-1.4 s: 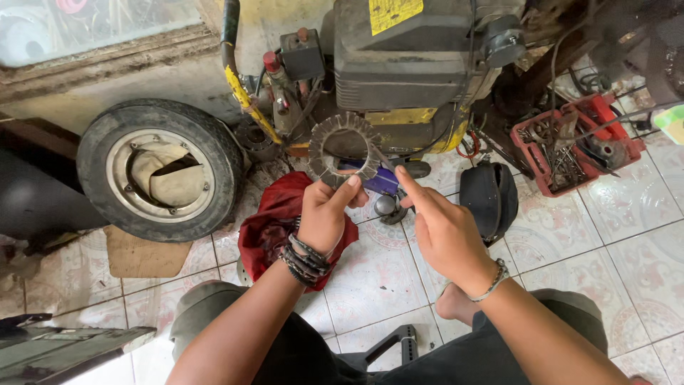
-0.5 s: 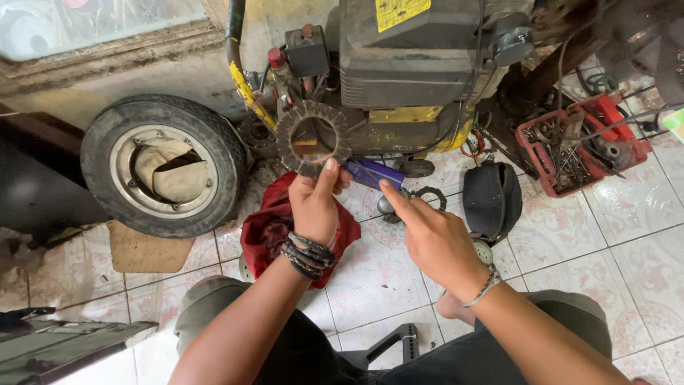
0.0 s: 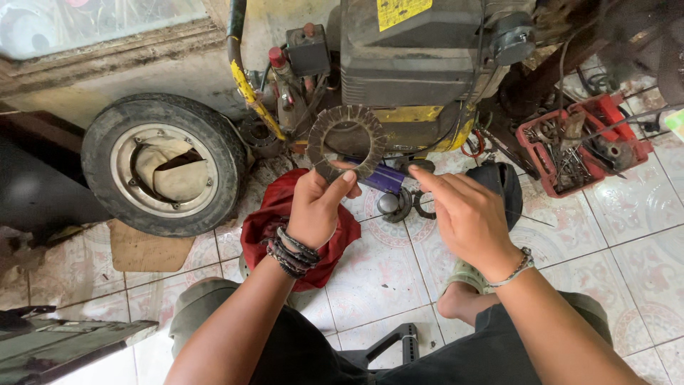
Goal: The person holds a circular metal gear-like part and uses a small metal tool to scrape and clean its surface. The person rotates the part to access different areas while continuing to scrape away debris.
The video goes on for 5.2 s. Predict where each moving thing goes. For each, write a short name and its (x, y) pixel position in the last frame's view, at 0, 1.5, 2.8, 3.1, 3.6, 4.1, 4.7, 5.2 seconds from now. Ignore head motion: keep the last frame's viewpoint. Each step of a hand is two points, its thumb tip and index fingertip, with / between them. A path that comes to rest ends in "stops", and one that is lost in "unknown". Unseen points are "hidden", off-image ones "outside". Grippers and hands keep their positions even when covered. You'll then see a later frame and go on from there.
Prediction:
grooved metal clutch ring: (346, 143) (344, 145) (345, 150) (334, 141) (345, 142) (357, 148) (347, 143) (357, 152)
thin metal hacksaw blade: (406, 168) (414, 162) (408, 170) (421, 161) (416, 167) (407, 162) (418, 165) (408, 176)
left hand: (351, 174)/(357, 172) (345, 177)/(351, 187) (344, 180)/(351, 185) (339, 174)/(347, 174) (356, 173)/(364, 168) (363, 176)/(372, 188) (361, 174)/(366, 166) (373, 183)/(379, 172)
right hand: (442, 189)/(410, 170) (451, 185)/(421, 167) (452, 183)/(414, 169) (460, 180)/(429, 159) (438, 194)/(420, 169) (435, 193)/(411, 166) (438, 195)/(422, 160) (418, 195)/(405, 170)

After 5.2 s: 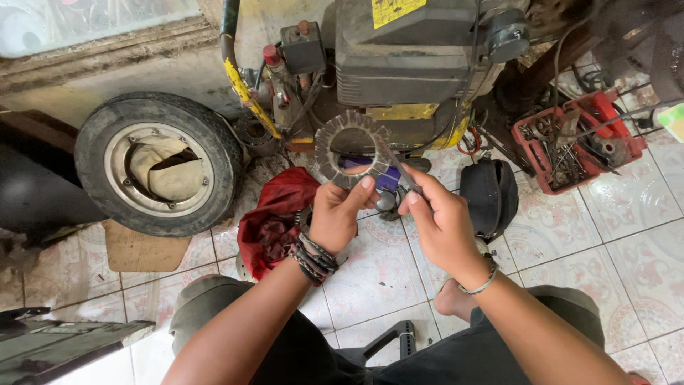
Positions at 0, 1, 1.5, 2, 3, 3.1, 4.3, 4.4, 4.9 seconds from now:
grooved metal clutch ring: (353, 150) (378, 192) (357, 182) (368, 187) (344, 177) (342, 177) (332, 168) (330, 167) (341, 175)
thin metal hacksaw blade: (403, 174) (434, 196) (408, 191) (409, 193) (400, 196) stops
left hand: (369, 181)/(374, 170) (398, 212)/(403, 205) (378, 194)/(380, 184) (386, 204)/(387, 191) (365, 192)/(368, 180) (365, 191)/(368, 180) (354, 181)/(359, 171) (348, 181)/(355, 171) (361, 188)/(365, 178)
right hand: (413, 192)/(400, 168) (413, 192)/(412, 199) (415, 182)/(409, 222) (413, 189)/(416, 226) (410, 198)/(392, 212) stops

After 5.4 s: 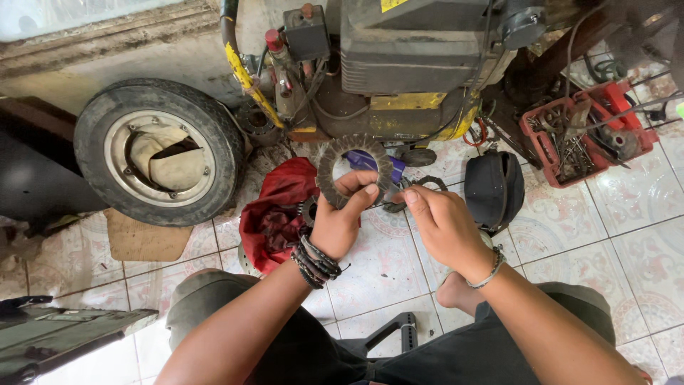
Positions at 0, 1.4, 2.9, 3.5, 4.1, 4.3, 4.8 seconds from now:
grooved metal clutch ring: (355, 173) (340, 163) (349, 170) (345, 166) (350, 171) (345, 166) (352, 171)
left hand: (374, 188)/(376, 175) (364, 177)/(370, 168) (370, 185)/(374, 173) (368, 181)/(371, 170) (373, 185)/(376, 174) (368, 182)/(374, 172) (373, 187)/(376, 176)

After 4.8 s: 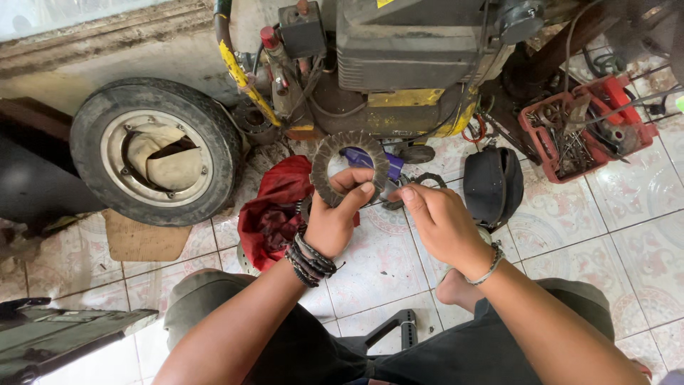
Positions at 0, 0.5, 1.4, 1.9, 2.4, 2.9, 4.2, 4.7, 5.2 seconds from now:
grooved metal clutch ring: (349, 170) (352, 172) (340, 164) (347, 170) (356, 175) (344, 170) (360, 182) (362, 183) (347, 174)
left hand: (370, 186)/(373, 174) (372, 188)/(375, 176) (364, 181)/(368, 170) (370, 186)/(373, 175) (379, 191)/(382, 181) (368, 185)/(373, 176) (383, 196)/(386, 191) (383, 198)/(386, 190) (369, 187)/(374, 183)

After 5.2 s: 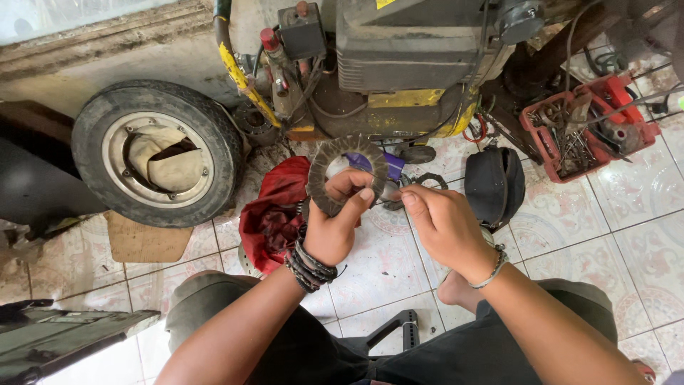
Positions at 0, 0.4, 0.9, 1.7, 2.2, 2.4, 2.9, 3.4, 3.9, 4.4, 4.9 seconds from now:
grooved metal clutch ring: (347, 175) (345, 174) (349, 176) (346, 172) (347, 173) (359, 180) (348, 174) (361, 181) (366, 185) (348, 178) (341, 171)
left hand: (370, 188)/(375, 184) (368, 187)/(375, 178) (373, 187)/(380, 179) (366, 186)/(369, 175) (371, 187)/(376, 178) (378, 193)/(383, 185) (369, 187)/(376, 179) (384, 197)/(387, 186) (387, 200)/(390, 196) (373, 191)/(376, 182) (364, 185)/(368, 178)
right hand: (411, 193)/(394, 202) (411, 190)/(393, 201) (410, 189)/(393, 202) (410, 188)/(393, 205) (406, 184)/(390, 204) (402, 188)/(405, 215) (404, 183)/(393, 206) (404, 189)/(405, 215) (403, 193)/(396, 213) (404, 189)/(389, 202) (408, 188)/(391, 201)

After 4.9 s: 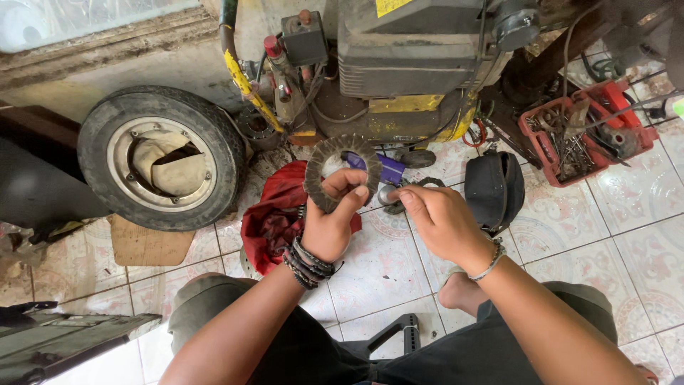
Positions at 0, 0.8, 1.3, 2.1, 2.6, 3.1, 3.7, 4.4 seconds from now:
grooved metal clutch ring: (342, 173) (353, 182) (355, 182) (341, 179) (352, 181) (354, 183) stops
left hand: (365, 187)/(368, 180) (375, 198)/(379, 188) (380, 195)/(383, 186) (365, 190)/(374, 183) (372, 194)/(377, 190) (376, 196)/(379, 193) (381, 196)/(385, 191) (383, 197)/(384, 190)

